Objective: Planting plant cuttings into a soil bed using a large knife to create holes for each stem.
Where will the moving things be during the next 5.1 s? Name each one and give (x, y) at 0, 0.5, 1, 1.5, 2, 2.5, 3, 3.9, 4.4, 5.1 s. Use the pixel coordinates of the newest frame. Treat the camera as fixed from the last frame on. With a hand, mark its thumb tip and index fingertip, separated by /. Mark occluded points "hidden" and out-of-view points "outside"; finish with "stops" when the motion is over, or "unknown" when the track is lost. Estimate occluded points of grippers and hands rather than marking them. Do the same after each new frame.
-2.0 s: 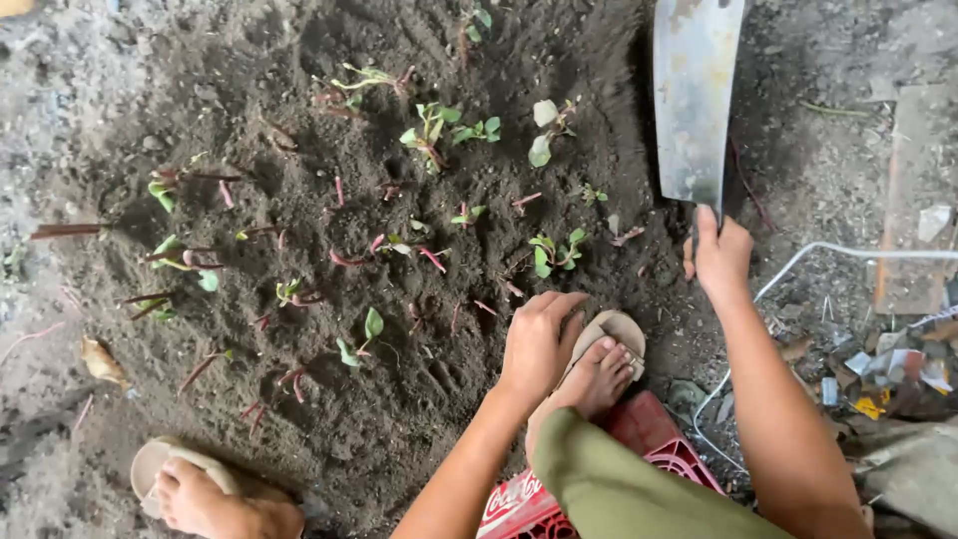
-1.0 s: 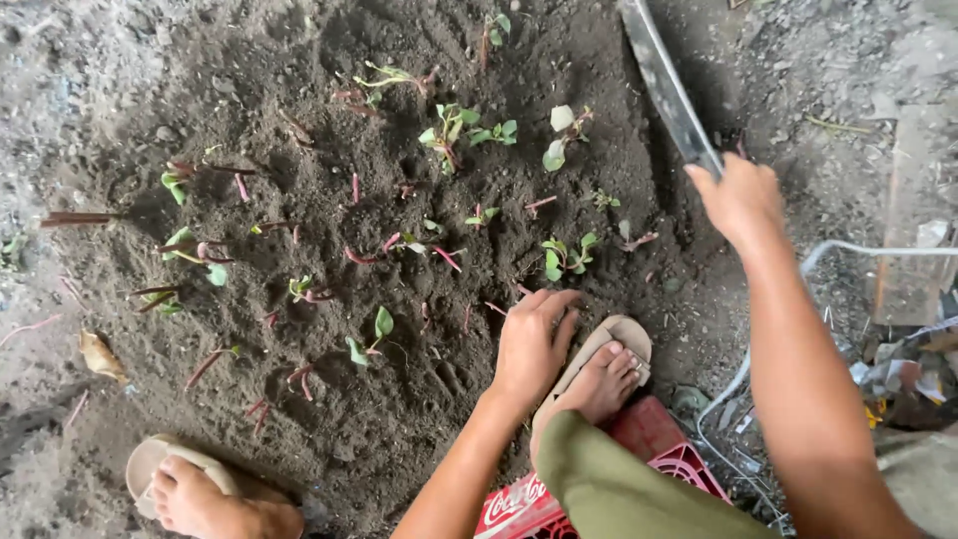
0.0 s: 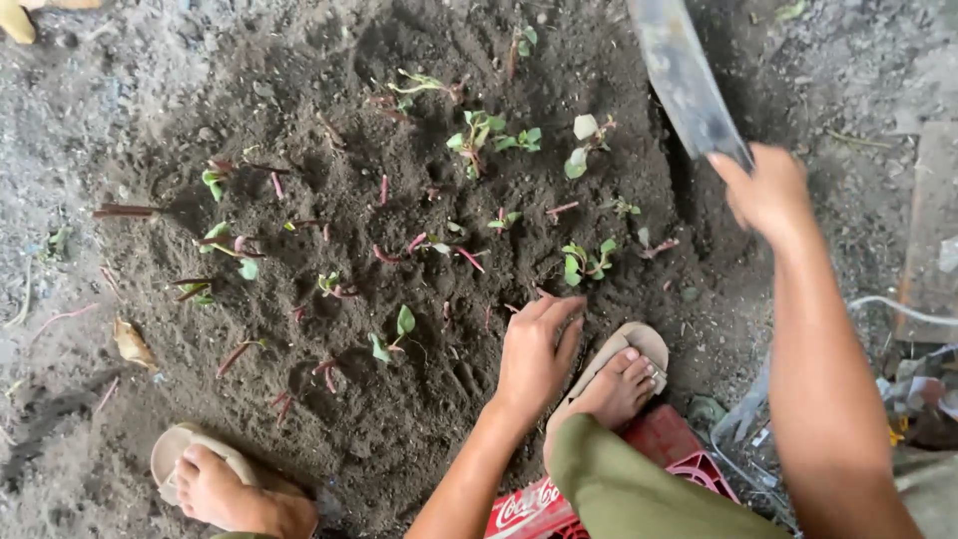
large steel cleaver with dark handle: (690, 94) (689, 141) (720, 158) (701, 153) (655, 158) (680, 143) (670, 149) (666, 163) (708, 139) (713, 137)
long reddish-purple stem cutting: (788, 190) (788, 190) (788, 190) (788, 190) (788, 190) (788, 190) (788, 190) (788, 190) (788, 190) (844, 149)
right hand: (715, 151)/(732, 199) (699, 214)/(700, 249) (725, 240)/(722, 270) (706, 238)/(718, 257) (666, 233)/(680, 251) (681, 221)/(696, 241) (675, 227)/(690, 244) (674, 240)/(687, 255) (704, 216)/(724, 238) (834, 177)/(817, 179)

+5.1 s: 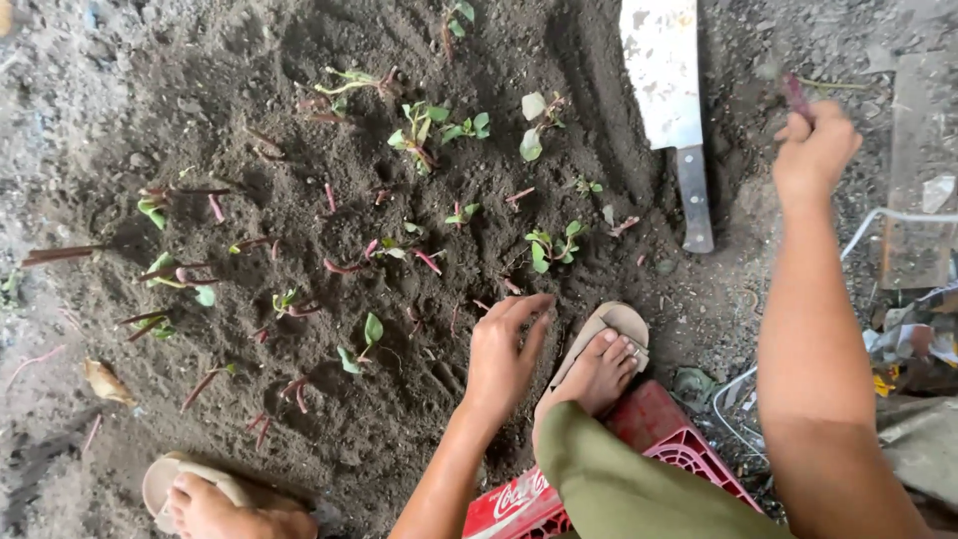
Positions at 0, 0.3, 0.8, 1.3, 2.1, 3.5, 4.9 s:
long reddish-purple stem cutting: (798, 102) (767, 107) (556, 223) (401, 441) (242, 529) (1, 500) (110, 461)
left hand: (545, 315)/(550, 298) (567, 297)/(576, 279) (518, 200)/(520, 201) (395, 356)/(381, 333) (388, 471)/(377, 430) (187, 441)/(174, 410) (243, 441)/(234, 415)
right hand: (805, 125)/(787, 128) (762, 117)/(752, 111) (557, 208)/(546, 219) (392, 350)/(385, 314) (267, 446)/(284, 428) (96, 434)/(82, 409) (184, 374)/(180, 360)

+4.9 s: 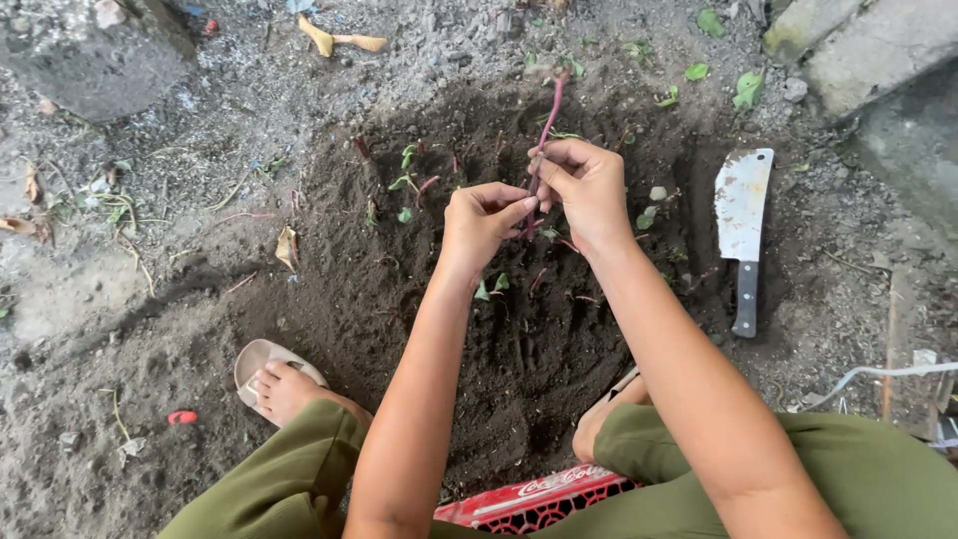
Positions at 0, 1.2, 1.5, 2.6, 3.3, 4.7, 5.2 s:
long reddish-purple stem cutting: (542, 145) (568, 152) (575, 156) (558, 169) (573, 186) (580, 191) (555, 187)
left hand: (537, 202)/(531, 194) (559, 215)/(569, 212) (557, 213)/(566, 205) (564, 222)/(570, 225) (577, 237)/(574, 238) (577, 254)/(581, 241) (572, 218)/(576, 217)
right hand: (534, 157)/(532, 153) (560, 157)/(550, 153) (568, 198)/(564, 199) (553, 205)/(555, 214) (569, 219)/(567, 219) (574, 203)/(572, 213) (571, 227)/(559, 245)

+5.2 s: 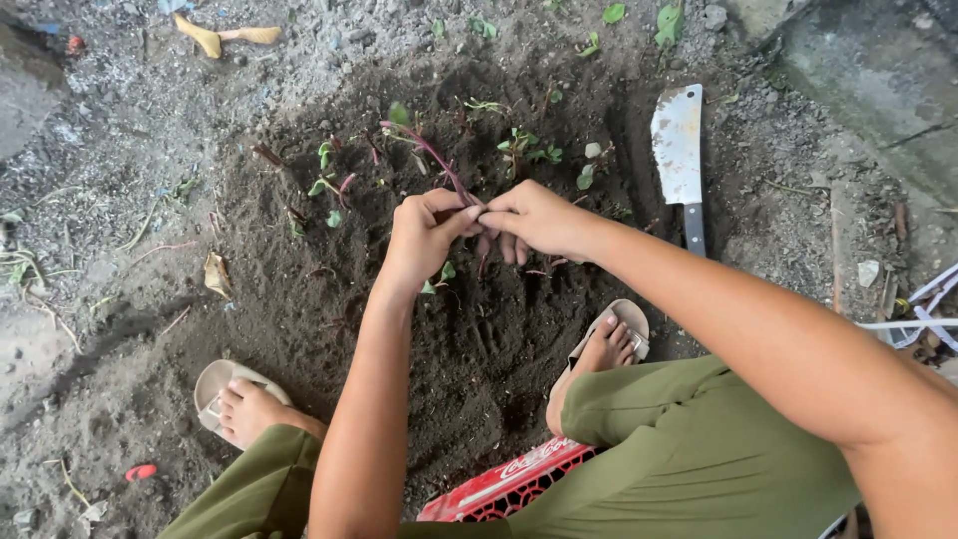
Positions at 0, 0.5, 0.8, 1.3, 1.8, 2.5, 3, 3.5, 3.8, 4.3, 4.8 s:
long reddish-purple stem cutting: (455, 180) (500, 153) (606, 79) (649, 61) (645, 84) (658, 92) (654, 98) (643, 105) (638, 111) stops
left hand: (478, 210)/(483, 207) (511, 180)/(504, 178) (594, 111)/(592, 114) (630, 96)/(623, 101) (628, 124)/(628, 127) (628, 125)/(628, 134) (622, 128)/(620, 138) (612, 147)/(613, 135) (608, 156)/(613, 139) (606, 165)/(611, 163) (607, 158)/(604, 150)
right hand: (480, 219)/(473, 240) (515, 200)/(512, 198) (606, 130)/(594, 127) (638, 111)/(640, 111) (638, 149)/(636, 155) (639, 154)/(645, 127) (639, 161)/(629, 147) (618, 174)/(641, 140) (623, 165)/(620, 150) (635, 186)/(651, 172) (676, 207)/(701, 201)

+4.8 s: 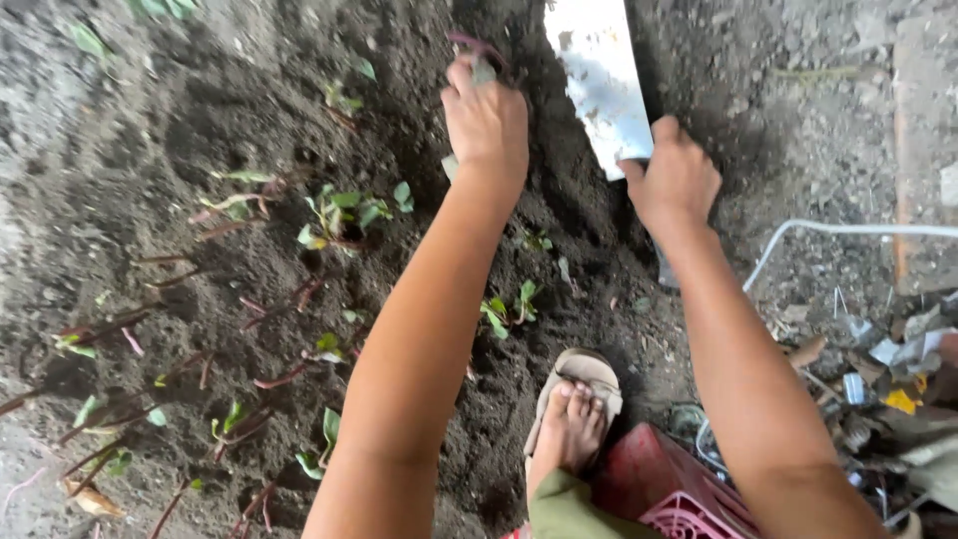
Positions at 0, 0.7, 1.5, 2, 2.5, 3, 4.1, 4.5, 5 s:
large steel cleaver with dark handle: (611, 105) (637, 104) (661, 129) (651, 172) (689, 153) (672, 149) (642, 136) (672, 132) (650, 180)
short thin reddish stem piece: hidden hidden hidden (601, 224) (601, 224) (609, 185) (778, 120) stops
left hand: (488, 127)/(480, 111) (537, 131)/(522, 92) (434, 401)/(418, 362) (403, 488)/(382, 454) (383, 512)/(366, 478) (395, 502)/(379, 466) (408, 505)/(395, 467) (400, 519)/(388, 480) (402, 524)/(388, 484)
right hand: (622, 163)/(661, 141) (671, 167)/(690, 114) (680, 194)/(709, 151) (676, 229)/(694, 210) (713, 206)/(746, 184) (626, 183)/(628, 183) (649, 237)/(665, 228) (683, 226)/(694, 210) (669, 270)/(695, 234)

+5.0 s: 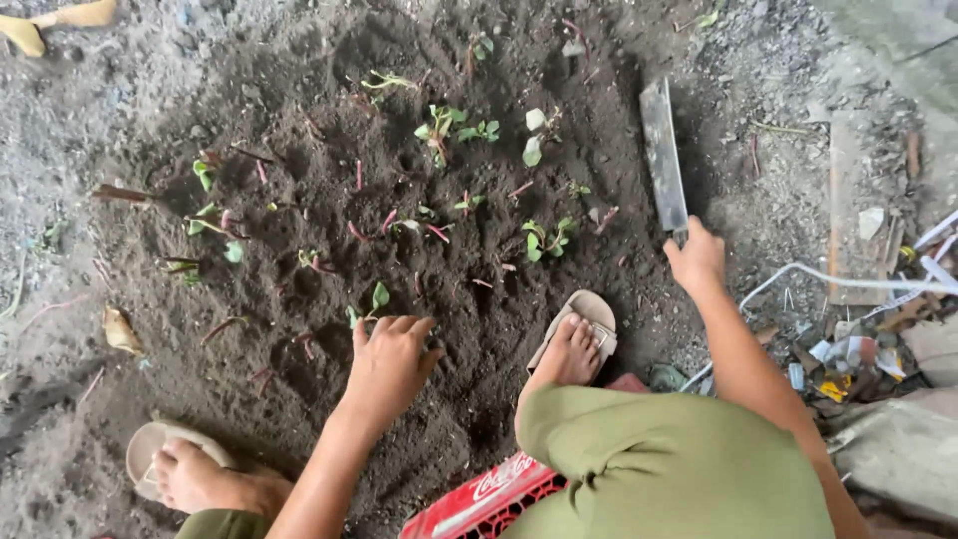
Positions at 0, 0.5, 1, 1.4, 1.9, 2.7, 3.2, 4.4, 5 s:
large steel cleaver with dark handle: (665, 172) (629, 195) (692, 188) (679, 118) (677, 86) (682, 179) (688, 156) stops
left hand: (437, 354)/(432, 323) (432, 356)/(428, 324) (355, 307)/(350, 282) (322, 305)/(316, 274) (290, 293)/(280, 268) (487, 286)/(490, 265) (594, 172)/(594, 170) (519, 103)/(511, 91) (524, 158)/(523, 158)
right hand: (669, 241)/(691, 220) (653, 272)/(661, 261) (688, 260)/(694, 257) (690, 189)/(702, 177) (694, 147)/(706, 140) (707, 175)/(704, 159) (621, 99)/(628, 75) (593, 150)/(604, 129) (593, 146)/(578, 120)

